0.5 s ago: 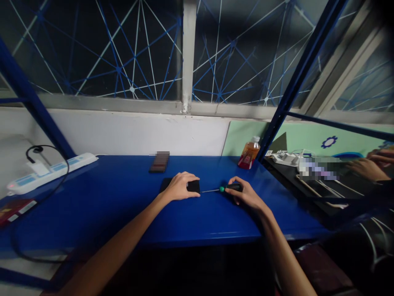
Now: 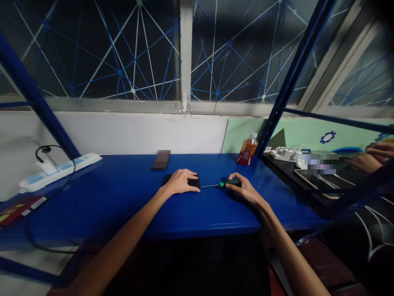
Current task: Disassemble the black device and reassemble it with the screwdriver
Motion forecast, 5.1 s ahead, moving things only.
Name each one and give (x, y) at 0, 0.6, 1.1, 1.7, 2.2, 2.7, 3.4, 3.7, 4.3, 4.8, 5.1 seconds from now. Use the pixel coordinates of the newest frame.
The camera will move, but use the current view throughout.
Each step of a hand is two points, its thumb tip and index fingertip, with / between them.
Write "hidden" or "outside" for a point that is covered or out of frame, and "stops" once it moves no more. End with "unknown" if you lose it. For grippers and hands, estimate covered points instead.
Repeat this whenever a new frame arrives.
right hand: (226, 184)/(230, 182) (225, 186)/(230, 190) (225, 187)/(230, 189) (225, 187)/(230, 190) (225, 187)/(228, 188) (226, 189)/(228, 186) (227, 187)/(227, 187) (225, 189)/(228, 181) (224, 192)/(229, 189) (229, 183)/(229, 188) (225, 184)/(226, 189)

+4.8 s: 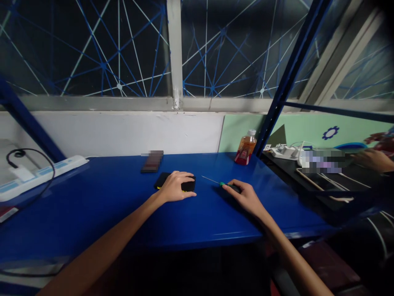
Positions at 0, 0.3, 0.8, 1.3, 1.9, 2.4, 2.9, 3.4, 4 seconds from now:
green and black screwdriver: (222, 184) (219, 187) (218, 188) (218, 188) (217, 188) (216, 179) stops
right hand: (225, 186)/(225, 191) (220, 188)/(222, 192) (219, 190)/(222, 195) (219, 190)/(221, 194) (219, 191)/(221, 191) (214, 181)/(219, 182) stops

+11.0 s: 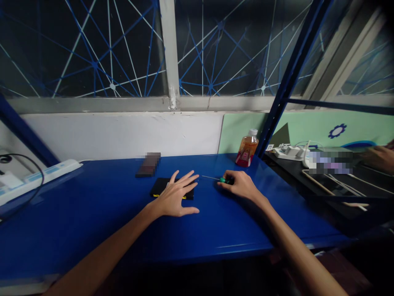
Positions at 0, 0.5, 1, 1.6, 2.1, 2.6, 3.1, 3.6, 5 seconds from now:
green and black screwdriver: (223, 180) (222, 189) (220, 192) stops
left hand: (199, 213)/(203, 184) (195, 199)/(197, 181) stops
right hand: (220, 183)/(225, 183) (219, 190)/(224, 194) (218, 196)/(222, 200) (218, 197)/(222, 199) (215, 190)/(221, 197) (214, 193)/(222, 196) (215, 199)/(220, 192) (216, 197)/(221, 194) (215, 199)/(223, 196)

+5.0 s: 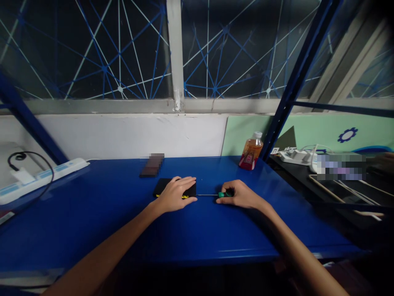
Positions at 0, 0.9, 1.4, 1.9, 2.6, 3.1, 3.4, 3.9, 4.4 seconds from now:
green and black screwdriver: (221, 195) (221, 195) (221, 195) (222, 194) (221, 195) (222, 194) (223, 194) (227, 183) (229, 182)
right hand: (217, 201)/(225, 199) (216, 199)/(225, 198) (216, 201)/(224, 198) (217, 196)/(223, 196) (217, 200)/(224, 196) (219, 200)/(226, 195) (219, 199)/(227, 194) (222, 188)/(231, 187) (226, 185)/(232, 185)

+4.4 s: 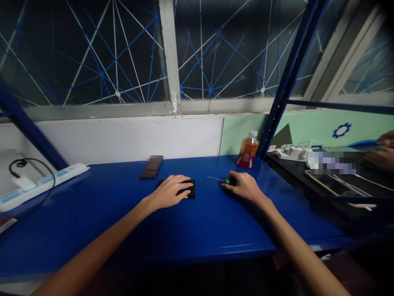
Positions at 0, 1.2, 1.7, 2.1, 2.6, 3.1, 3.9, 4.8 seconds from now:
black rectangular device: (175, 189) (170, 196) (171, 194) (176, 192) (175, 193) (174, 196) stops
green and black screwdriver: (227, 181) (227, 183) (226, 183) (224, 186) (218, 193) stops
left hand: (190, 191)/(196, 186) (182, 192)/(180, 181) (183, 189)/(186, 180) (173, 179)/(170, 179) (186, 193)/(190, 185) (187, 193)/(187, 185) stops
right hand: (225, 184)/(231, 184) (224, 186)/(231, 186) (224, 186)/(230, 186) (218, 186)/(229, 192) (213, 193)/(225, 200) (212, 192)/(225, 200) (212, 190)/(221, 198) (213, 189)/(221, 197)

